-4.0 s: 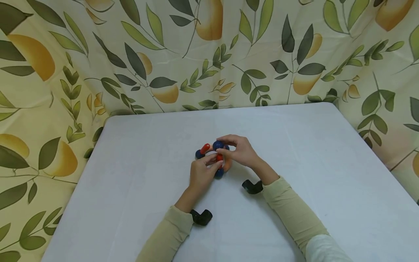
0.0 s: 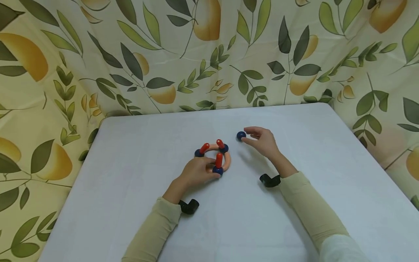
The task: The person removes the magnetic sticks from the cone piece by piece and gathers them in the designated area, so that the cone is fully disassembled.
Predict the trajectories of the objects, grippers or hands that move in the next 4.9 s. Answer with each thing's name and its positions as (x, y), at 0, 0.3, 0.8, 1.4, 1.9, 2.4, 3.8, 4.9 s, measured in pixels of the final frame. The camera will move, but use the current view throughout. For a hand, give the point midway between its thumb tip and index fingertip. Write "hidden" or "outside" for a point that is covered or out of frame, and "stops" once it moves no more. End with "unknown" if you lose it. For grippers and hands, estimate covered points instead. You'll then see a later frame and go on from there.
red magnetic stick: (219, 160) (219, 157) (219, 157) (228, 152) (241, 152) stops
left hand: (227, 171) (228, 167) (228, 167) (228, 166) (228, 166) (228, 166) (219, 158) (204, 154)
right hand: (250, 135) (235, 151) (227, 156) (235, 151) (249, 152) (251, 151) (243, 147) (209, 150)

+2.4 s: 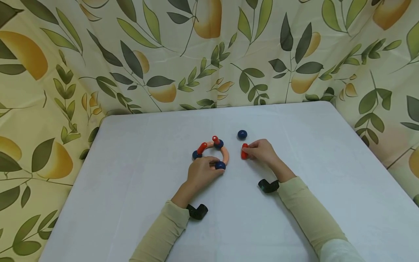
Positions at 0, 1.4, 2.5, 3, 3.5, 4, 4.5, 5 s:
red magnetic stick: (202, 148) (202, 148) (201, 148) (201, 147) (203, 149) (225, 149) (249, 148) (252, 154)
left hand: (229, 165) (220, 157) (205, 153) stops
right hand: (252, 150) (244, 146) (210, 149) (207, 149) (209, 149) (232, 147) (255, 148) (259, 152)

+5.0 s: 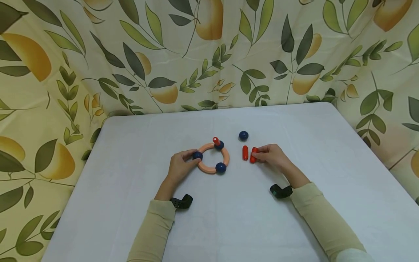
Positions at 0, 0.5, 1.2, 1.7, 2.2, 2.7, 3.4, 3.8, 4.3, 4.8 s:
blue magnetic ball: (197, 156) (198, 156) (198, 156) (198, 161) (199, 166) stops
red magnetic stick: (216, 140) (216, 140) (216, 140) (216, 140) (216, 140) (212, 145) (212, 143) (221, 141) (248, 142) (261, 150)
left hand: (206, 155) (206, 155) (207, 151) (227, 144) (224, 146) stops
right hand: (261, 153) (259, 152) (261, 147) (249, 140) (232, 141) (218, 145) (218, 143) (228, 139) (255, 140) (268, 147)

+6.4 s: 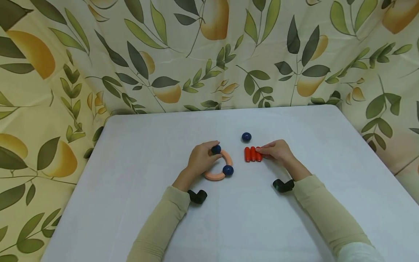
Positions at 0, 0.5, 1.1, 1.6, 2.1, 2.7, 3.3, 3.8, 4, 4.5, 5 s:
curved peach magnetic stick: (213, 177) (216, 177) (219, 177) (219, 178) (218, 179) (218, 182) (215, 181) (224, 179) (233, 170) (263, 154) (270, 155)
left hand: (228, 149) (231, 174) (230, 178) (231, 176) (231, 179) (224, 171) (214, 170) stops
right hand: (267, 150) (269, 146) (238, 163) (233, 170) (234, 168) (232, 165) (226, 183) (237, 180) (246, 172) (273, 157) (281, 158)

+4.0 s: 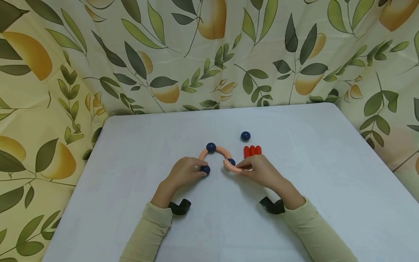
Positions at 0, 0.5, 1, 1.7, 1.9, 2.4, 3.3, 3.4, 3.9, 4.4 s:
blue magnetic ball: (231, 163) (231, 163) (231, 163) (231, 163) (230, 164) (232, 160) (229, 154) (229, 154) (230, 155) (225, 152)
blue magnetic ball: (205, 170) (205, 171) (205, 171) (205, 171) (206, 171) (211, 174) (221, 177) (221, 177) (223, 178) (245, 152)
blue magnetic ball: (211, 148) (211, 148) (211, 148) (211, 148) (212, 147) (209, 150) (204, 157) stops
curved peach magnetic stick: (232, 169) (262, 153) (270, 153) (266, 153) stops
curved peach magnetic stick: (203, 155) (203, 155) (203, 155) (203, 155) (203, 155) (203, 157) hidden hidden hidden (210, 177)
curved peach magnetic stick: (223, 151) (223, 151) (223, 151) (223, 151) (225, 151) (223, 150) (216, 151) (216, 151) (217, 153) (212, 152)
left hand: (214, 169) (214, 170) (214, 170) (213, 172) (213, 171) (219, 174) (221, 177) stops
right hand: (245, 171) (272, 156) (280, 156) (274, 158) (274, 157) (246, 164) (227, 177) (227, 177) (229, 179) (251, 153)

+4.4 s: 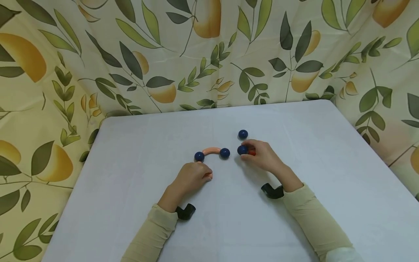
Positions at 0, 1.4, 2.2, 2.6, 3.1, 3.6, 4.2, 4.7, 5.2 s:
blue magnetic ball: (242, 150) (253, 134) stops
blue magnetic ball: (199, 156) (199, 156) (200, 161) (201, 161) (200, 161) (201, 160) (200, 161) (203, 163) (214, 170)
curved peach magnetic stick: (208, 175) (211, 176) (208, 177) (225, 171) (256, 152) (273, 152) (268, 151) stops
left hand: (218, 177) (223, 178) (211, 158) (212, 159) (212, 159) (212, 159) (212, 159) (211, 163) (218, 169)
right hand: (248, 151) (239, 145) (217, 179) (236, 172) (266, 154) (282, 153) (278, 153) (270, 149) (221, 171)

